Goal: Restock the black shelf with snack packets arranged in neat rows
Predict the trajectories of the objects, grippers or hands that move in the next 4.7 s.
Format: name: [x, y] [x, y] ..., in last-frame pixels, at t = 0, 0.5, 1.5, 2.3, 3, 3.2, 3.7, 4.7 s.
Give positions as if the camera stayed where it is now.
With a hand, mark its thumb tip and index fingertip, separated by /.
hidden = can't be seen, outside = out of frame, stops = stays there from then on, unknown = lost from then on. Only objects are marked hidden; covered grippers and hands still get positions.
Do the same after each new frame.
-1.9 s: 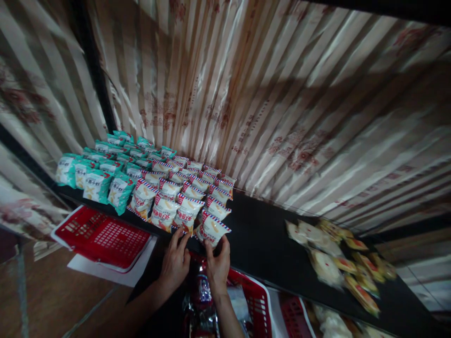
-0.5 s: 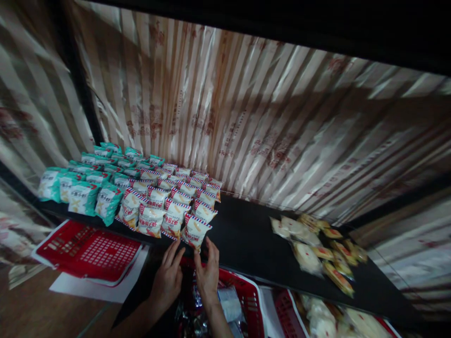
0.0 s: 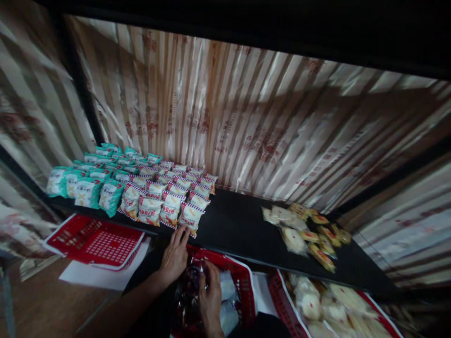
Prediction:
left hand: [181, 249]/[190, 230] [185, 284]/[195, 268] [180, 271]/[194, 251] [188, 236]/[196, 222] [190, 230]/[197, 221] [190, 233]/[197, 221] stops
right hand: [204, 274]/[204, 264] [213, 298]/[211, 290] [222, 298]/[222, 289] [219, 197]/[220, 195] [214, 187]/[214, 186] [216, 184]/[214, 186] [211, 182]/[213, 186] [208, 186]/[211, 187]

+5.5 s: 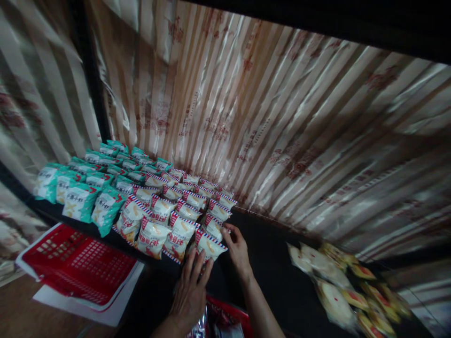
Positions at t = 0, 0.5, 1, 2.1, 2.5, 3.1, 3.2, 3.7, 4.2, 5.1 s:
white snack packet with striped edges: hidden hidden hidden outside outside outside outside outside [203, 313] [200, 275]
left hand: [194, 282]/[211, 262] [193, 282]/[210, 261] [194, 291]/[210, 268] outside outside outside outside outside/[202, 314] [182, 314]/[180, 311] [174, 318]/[173, 312]
right hand: [225, 230]/[225, 228] [224, 233]/[225, 228] [247, 330]/[243, 317] outside outside outside outside outside outside [193, 292]/[203, 274]

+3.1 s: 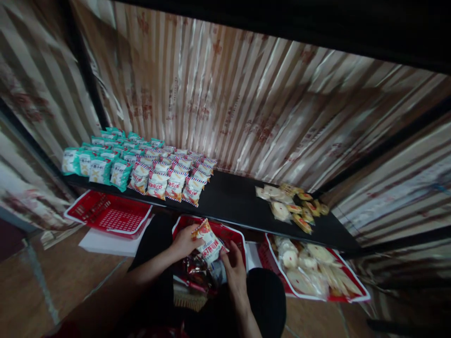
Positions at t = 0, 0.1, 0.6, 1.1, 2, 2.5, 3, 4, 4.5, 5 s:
white snack packet with striped edges: [208, 242] [205, 240] [195, 228] [193, 203] [191, 194] [196, 193] [196, 191] stops
left hand: [202, 242]/[203, 230] [200, 240]/[202, 225] [191, 223]/[194, 207] [182, 205]/[182, 207] [179, 217]/[179, 216] [171, 206]/[179, 198] [174, 210]/[181, 201] [190, 201]/[193, 189] stops
right hand: [224, 251]/[231, 242] [217, 248]/[226, 235] [197, 234]/[198, 226] [211, 222]/[214, 221] [188, 202]/[195, 197] [194, 200]/[198, 198] [194, 198]/[197, 199] [213, 191]/[215, 188] [214, 164]/[208, 165] [216, 165]/[211, 166]

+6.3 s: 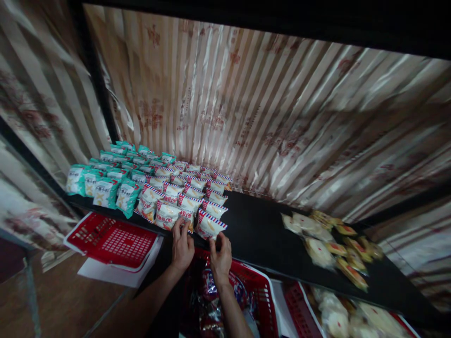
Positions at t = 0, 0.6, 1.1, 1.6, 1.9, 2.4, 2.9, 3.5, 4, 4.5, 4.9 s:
white snack packet with striped edges: hidden hidden hidden hidden hidden [231, 303] [215, 296] [195, 263] [186, 233] [185, 225] [185, 220]
left hand: [186, 237]/[191, 221] [187, 238]/[192, 222] [180, 241]/[187, 227] [199, 267]/[203, 274] [201, 270]/[205, 277] [200, 267]/[206, 269] [201, 278]/[201, 276] [173, 273]/[175, 266] [150, 242]/[159, 232] [154, 225]/[163, 211] [153, 224]/[164, 212]
right hand: [213, 239]/[217, 233] [210, 238]/[212, 233] [213, 254]/[220, 242] [228, 313]/[232, 305] [226, 318]/[231, 316] [244, 308]/[240, 296] [239, 309]/[225, 295] [187, 276]/[198, 266] [178, 243]/[196, 233] unknown

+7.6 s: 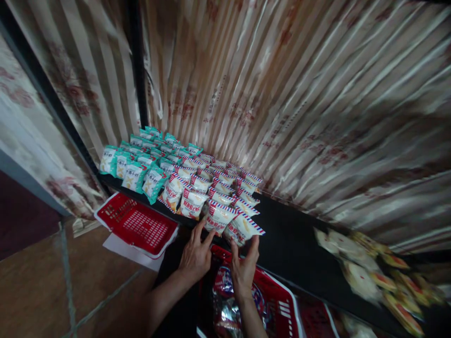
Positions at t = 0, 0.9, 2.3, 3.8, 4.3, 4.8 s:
left hand: [204, 248]/[216, 230] [206, 248]/[215, 230] [192, 213]/[185, 200] [215, 229]/[212, 211] [218, 225]/[215, 207] [218, 223]/[214, 206]
right hand: [235, 242]/[257, 235] [224, 234]/[228, 217] [220, 219]/[223, 205] [240, 247]/[270, 240] [236, 234]/[249, 222] [235, 233]/[250, 221]

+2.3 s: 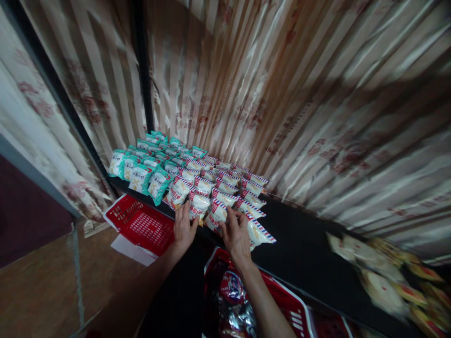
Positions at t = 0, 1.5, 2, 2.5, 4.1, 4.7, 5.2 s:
white snack packet with striped edges: [258, 234] [254, 236] [251, 227] [251, 227] [249, 238] stops
white snack packet with striped edges: [220, 214] [225, 218] [226, 216] [227, 216] [222, 223] stops
left hand: [196, 215]/[189, 201] [220, 231]/[216, 212] [222, 226]/[219, 208] [222, 225]/[218, 207] outside outside [242, 337]/[232, 318]
right hand: [224, 220]/[227, 207] [245, 250]/[276, 243] [241, 236]/[254, 224] [239, 235]/[255, 223] unknown

